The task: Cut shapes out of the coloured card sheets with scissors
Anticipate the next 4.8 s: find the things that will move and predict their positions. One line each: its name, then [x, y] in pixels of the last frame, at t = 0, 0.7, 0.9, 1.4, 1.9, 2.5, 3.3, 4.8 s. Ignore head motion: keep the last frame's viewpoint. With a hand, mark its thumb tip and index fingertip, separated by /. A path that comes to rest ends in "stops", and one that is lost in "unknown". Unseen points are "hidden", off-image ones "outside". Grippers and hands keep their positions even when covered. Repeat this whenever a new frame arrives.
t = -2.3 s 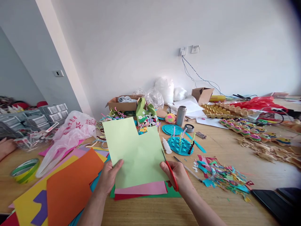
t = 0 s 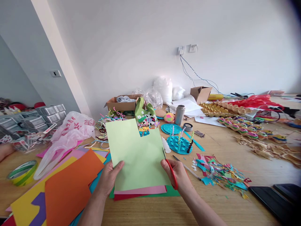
light green card sheet: [137, 157] [137, 157] [137, 157] [138, 158] [139, 159] [138, 159] [139, 160] [141, 162]

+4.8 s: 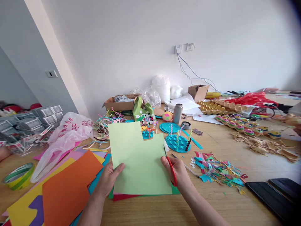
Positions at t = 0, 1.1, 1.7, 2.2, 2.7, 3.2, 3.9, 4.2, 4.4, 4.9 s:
light green card sheet: [139, 161] [140, 162] [140, 163] [141, 164] [141, 165] [141, 165] [142, 166] stops
left hand: [124, 164]/[128, 157] [125, 165]/[129, 159] [125, 165]/[130, 161] [126, 166]/[130, 163] stops
right hand: [157, 158]/[168, 168] [158, 158]/[169, 169] [159, 158]/[166, 169] [159, 156]/[171, 168] [159, 156]/[169, 168] [160, 156]/[171, 168] [162, 154]/[169, 167] stops

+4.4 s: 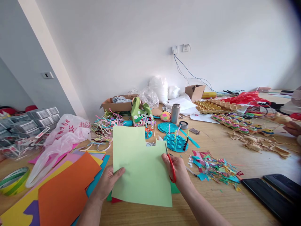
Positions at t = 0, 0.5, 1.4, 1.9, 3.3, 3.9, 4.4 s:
light green card sheet: [141, 168] [141, 169] [130, 159] [113, 148] [116, 148] [117, 149] [119, 150]
red-handled scissors: [170, 162] [171, 162] [180, 161] [175, 182] [198, 172] [183, 176] [188, 172]
thin light green card strip: hidden hidden [170, 181] [164, 179] [192, 201] stops
left hand: [124, 169]/[130, 164] [125, 169]/[131, 164] [117, 164]/[120, 162] [106, 157]/[106, 152] [109, 159]/[108, 152] [109, 159]/[108, 152] [111, 159]/[110, 153]
right hand: [160, 153]/[167, 167] [160, 153]/[167, 167] [171, 147]/[168, 160] [173, 180]/[171, 180] [190, 170]/[189, 170] [181, 174]/[181, 178] [191, 168]/[189, 171]

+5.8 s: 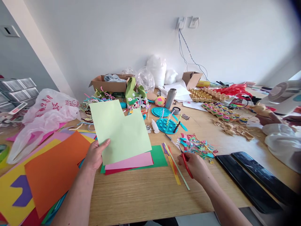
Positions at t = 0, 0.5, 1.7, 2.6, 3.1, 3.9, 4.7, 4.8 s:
light green card sheet: [121, 134] [123, 134] [128, 137] [130, 138] [110, 125] [115, 126] stops
red-handled scissors: [184, 160] [169, 152] [160, 141] [162, 138] [200, 129] [193, 169] [156, 150] [156, 151]
left hand: [112, 140]/[112, 136] [112, 140]/[113, 136] [114, 140]/[117, 135] [115, 143]/[116, 140] [101, 136]/[98, 131] [105, 137]/[102, 132] stops
right hand: [180, 156]/[181, 164] [169, 148]/[171, 152] [147, 141]/[152, 143] [152, 139]/[157, 142] [191, 122]/[187, 126] [181, 163]/[182, 165] [147, 144]/[148, 154] [145, 146]/[146, 156]

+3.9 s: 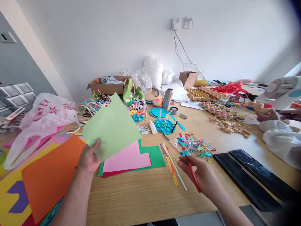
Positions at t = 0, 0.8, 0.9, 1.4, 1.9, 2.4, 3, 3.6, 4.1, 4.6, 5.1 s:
red-handled scissors: [191, 169] [153, 152] stops
right hand: [178, 163]/[180, 165] [144, 146]/[146, 156] [142, 147]/[144, 157] [143, 146]/[145, 158] stops

